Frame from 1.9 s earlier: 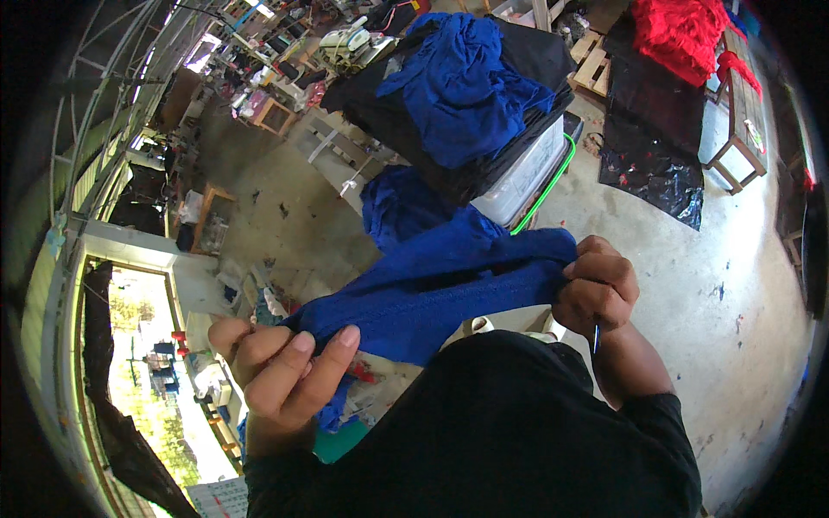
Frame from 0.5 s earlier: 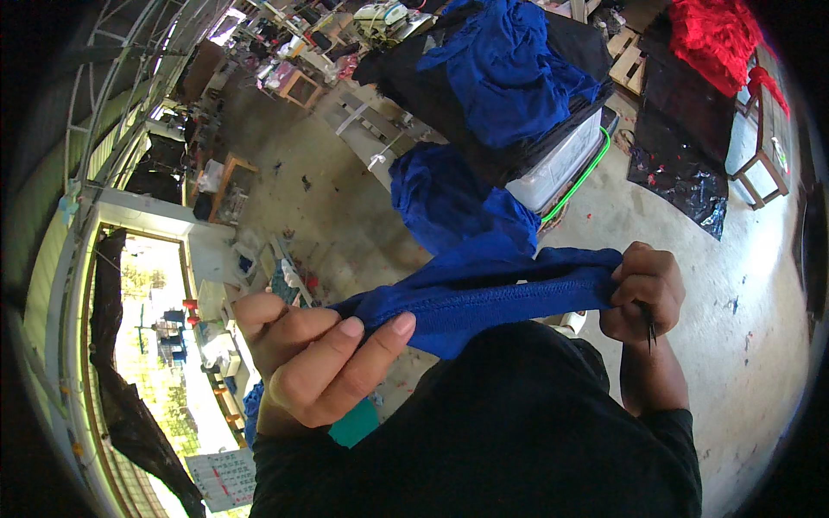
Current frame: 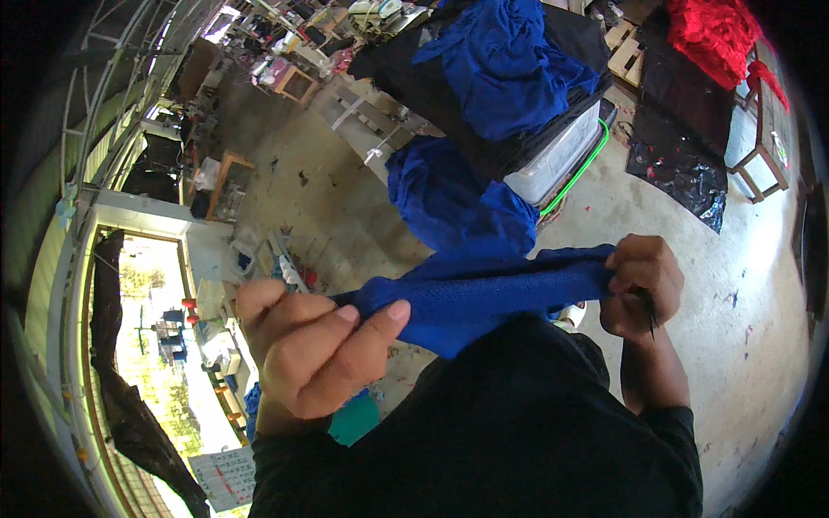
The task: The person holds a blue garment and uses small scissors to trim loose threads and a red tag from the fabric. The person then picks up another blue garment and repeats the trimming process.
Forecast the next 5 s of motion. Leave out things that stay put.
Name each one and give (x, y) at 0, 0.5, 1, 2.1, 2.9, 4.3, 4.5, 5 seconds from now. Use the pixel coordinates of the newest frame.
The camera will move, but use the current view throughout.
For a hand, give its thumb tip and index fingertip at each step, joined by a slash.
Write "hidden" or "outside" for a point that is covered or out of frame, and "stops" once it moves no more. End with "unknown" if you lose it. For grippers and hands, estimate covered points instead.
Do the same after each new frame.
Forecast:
blue shirt: (473, 291) (488, 295) (498, 296) (506, 303) (497, 285) (500, 287) (498, 288) (498, 297)
small black thread snips: (649, 315) (591, 249) (594, 249) (575, 267) (520, 320) (531, 318) (529, 319) (516, 323)
left hand: (374, 300)/(390, 302) (428, 293)/(422, 287) (482, 337)/(474, 289) (482, 306)/(481, 303) (457, 315)/(483, 306) (442, 333)/(489, 304) (442, 335)/(487, 304) (441, 347)/(475, 311)
right hand: (603, 281)/(606, 271) (557, 266)/(546, 271) (555, 267)/(545, 267) (533, 278)/(539, 262) (537, 305)/(485, 323) (552, 309)/(495, 325) (550, 311)/(494, 327) (531, 316)/(498, 348)

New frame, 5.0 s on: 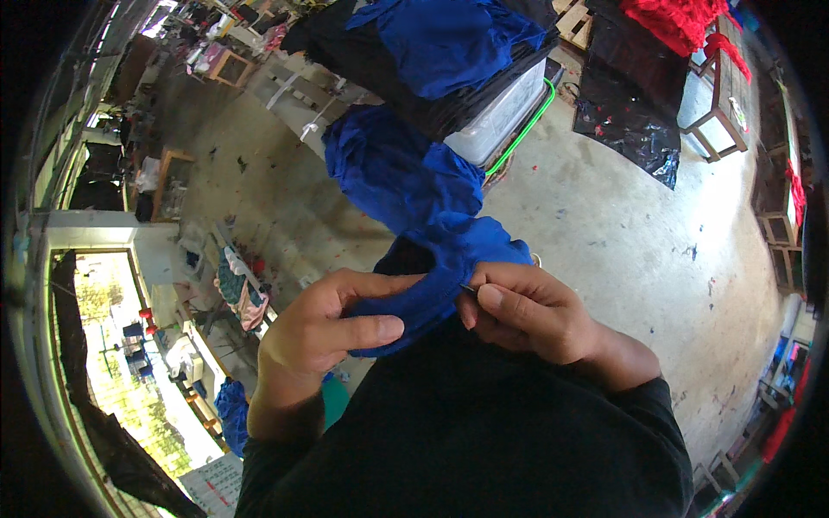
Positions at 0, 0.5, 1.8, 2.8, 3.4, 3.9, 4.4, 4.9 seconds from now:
blue shirt: (447, 263) (451, 259) (433, 262) (446, 254) (455, 265) (465, 267) stops
small black thread snips: (471, 291) (487, 300) (488, 280) (466, 292) (464, 298) (480, 312) (481, 315) (470, 302)
left hand: (388, 329)/(422, 282) (395, 325)/(432, 281) (400, 260)/(422, 256) (401, 275)/(433, 278) (423, 302)/(449, 299) (433, 308)/(452, 302) stops
right hand: (489, 282)/(454, 322) (508, 277)/(450, 315) (498, 271)/(458, 295) (485, 286)/(429, 299) (482, 294)/(448, 325) (497, 299)/(451, 327) (497, 301)/(452, 332) (484, 290)/(457, 330)

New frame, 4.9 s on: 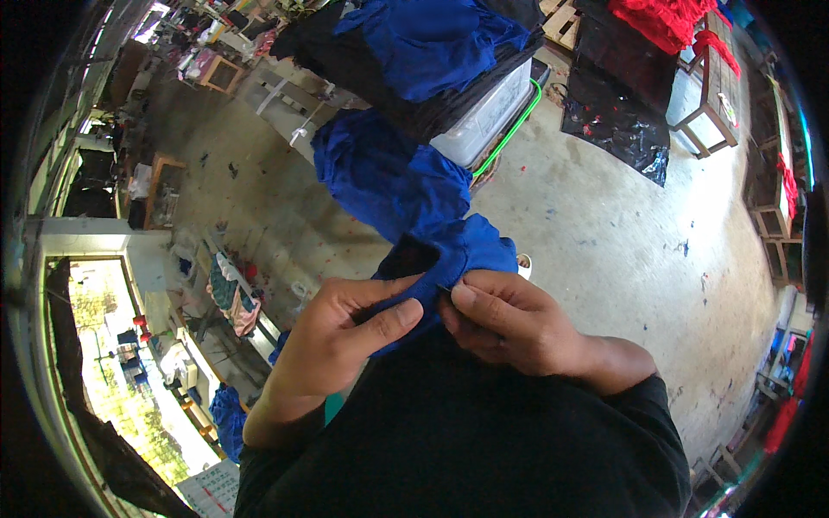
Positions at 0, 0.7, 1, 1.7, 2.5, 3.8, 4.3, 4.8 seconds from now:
blue shirt: (444, 262) (417, 257) (410, 245) (403, 253) (423, 250) (414, 257) (420, 248) (424, 245)
small black thread snips: (449, 297) (456, 262) (445, 258) (438, 264) (448, 297) (538, 179) (462, 265) (450, 273)
left hand: (413, 304)/(436, 296) (364, 259)/(407, 255) (358, 258)/(398, 249) (351, 271)/(397, 262) (381, 286)/(401, 277) (388, 253)/(396, 247) (402, 281)/(395, 259) (402, 286)/(403, 264)
right hand: (462, 284)/(438, 324) (463, 268)/(427, 274) (453, 265)/(420, 265) (442, 274)/(409, 280) (434, 306)/(431, 308) (517, 167)/(509, 157) (453, 264)/(434, 279) (439, 287)/(447, 310)

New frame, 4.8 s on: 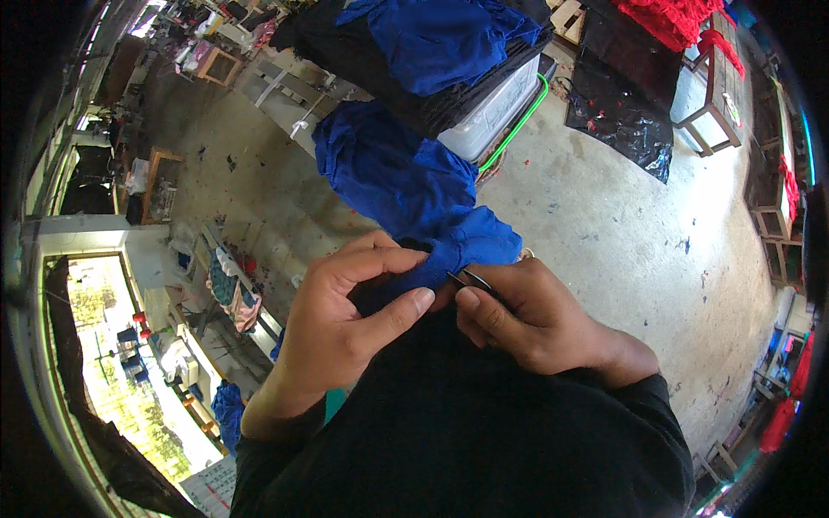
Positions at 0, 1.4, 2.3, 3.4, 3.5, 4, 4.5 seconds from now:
blue shirt: (447, 255) (442, 249) (446, 257) (445, 281) (445, 279) (449, 289) (438, 295)
small black thread snips: (474, 285) (484, 282) (595, 149) (487, 310) (508, 320) (480, 320) (467, 342)
left hand: (425, 299)/(424, 274) (422, 289)/(425, 263) (413, 308)/(421, 275) (438, 317)/(419, 311) (439, 331)/(425, 329) (426, 322)/(428, 331) (386, 326)/(404, 335)
right hand: (464, 300)/(470, 322) (480, 286)/(463, 312) (568, 155)/(563, 130) (479, 315)/(479, 296) (481, 351)/(479, 323) (480, 316)/(474, 342) (480, 355)/(466, 349)

